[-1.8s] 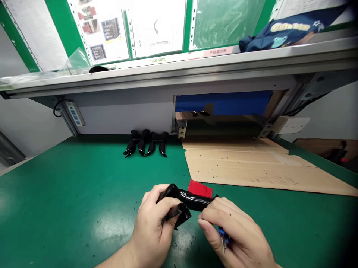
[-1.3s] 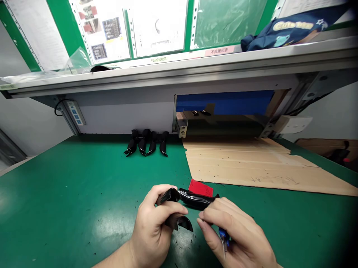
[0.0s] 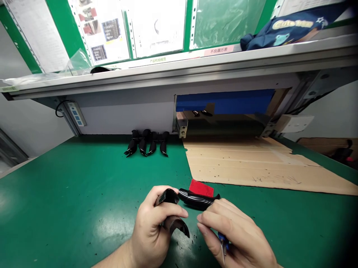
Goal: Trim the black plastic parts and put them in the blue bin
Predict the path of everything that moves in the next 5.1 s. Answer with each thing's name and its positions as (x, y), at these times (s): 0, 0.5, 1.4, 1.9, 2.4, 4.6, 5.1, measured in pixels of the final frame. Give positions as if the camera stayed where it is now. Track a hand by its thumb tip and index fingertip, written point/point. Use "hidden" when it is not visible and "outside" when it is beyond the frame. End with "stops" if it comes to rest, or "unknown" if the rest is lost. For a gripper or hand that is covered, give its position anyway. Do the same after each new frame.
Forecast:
blue utility knife: (224, 241) (208, 202) (240, 203) (239, 206) (218, 201) hidden hidden
curved black plastic part: (173, 214) (173, 217) (174, 224) (175, 225) (175, 222) hidden hidden
curved black plastic part: hidden (186, 208) (185, 227) (186, 229) (186, 225) hidden hidden
left hand: (177, 213)/(188, 215) (174, 203)/(183, 201) (178, 206)/(184, 213) (180, 210)/(187, 220) (179, 207)/(183, 216) unknown
right hand: (206, 223)/(200, 227) (198, 220)/(194, 194) (192, 220)/(198, 215) (195, 217)/(199, 222) (188, 220)/(202, 225) unknown

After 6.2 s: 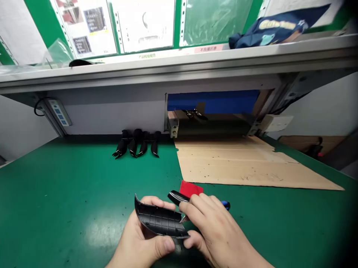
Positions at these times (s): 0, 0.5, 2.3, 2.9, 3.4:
blue utility knife: (223, 205) (230, 214) (187, 214) (227, 216) (228, 220)
curved black plastic part: (161, 221) (160, 227) (138, 216) (163, 251) (143, 235)
curved black plastic part: (179, 198) (179, 198) (165, 197) (160, 217) (160, 222)
left hand: (171, 241)/(160, 205) (173, 245)/(161, 211) (156, 218)/(159, 197) (163, 231)/(156, 205) (170, 250)/(159, 214)
right hand: (182, 236)/(181, 214) (183, 228)/(195, 234) (180, 235)/(179, 208) (180, 238)/(185, 224) (181, 237)/(195, 242)

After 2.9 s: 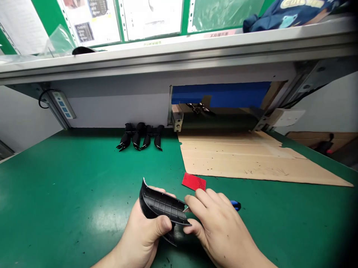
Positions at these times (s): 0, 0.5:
curved black plastic part: (169, 234) (150, 220)
left hand: (169, 216)/(162, 194) (177, 233)/(164, 201)
right hand: (185, 224)/(189, 213) (186, 223)/(198, 229)

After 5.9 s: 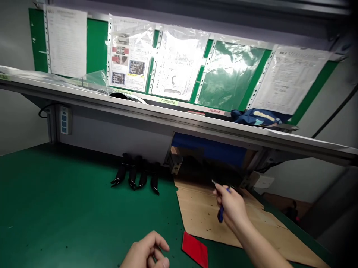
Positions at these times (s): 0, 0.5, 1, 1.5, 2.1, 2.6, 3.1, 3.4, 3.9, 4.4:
blue utility knife: (223, 206) outside outside stops
red sanding pad: (195, 249) (195, 249) (196, 251) (208, 242) (194, 261) (192, 262) outside outside (200, 243) outside
black plastic sprue with molded parts: hidden (128, 241) (149, 259) (151, 263) outside outside outside outside outside outside
right hand: (213, 180)/(212, 187) outside (198, 257)/(195, 247) (228, 240)/(206, 230) outside/(184, 255) outside/(181, 266) outside outside (211, 260)/(196, 241) outside

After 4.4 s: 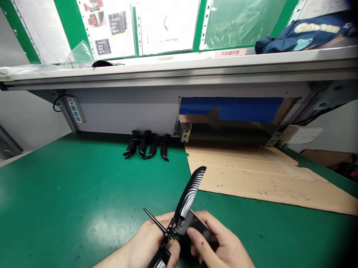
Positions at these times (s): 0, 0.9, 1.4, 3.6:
red sanding pad: (199, 229) (214, 213) (206, 210) hidden
black plastic sprue with molded parts: (169, 232) (162, 225) (157, 220) (130, 168)
left hand: (177, 214)/(191, 225) (170, 212)/(184, 208) (165, 198)/(173, 190) (121, 162)/(121, 177)
right hand: (190, 225)/(186, 223) (208, 217)/(195, 212) (208, 219)/(194, 207) unknown

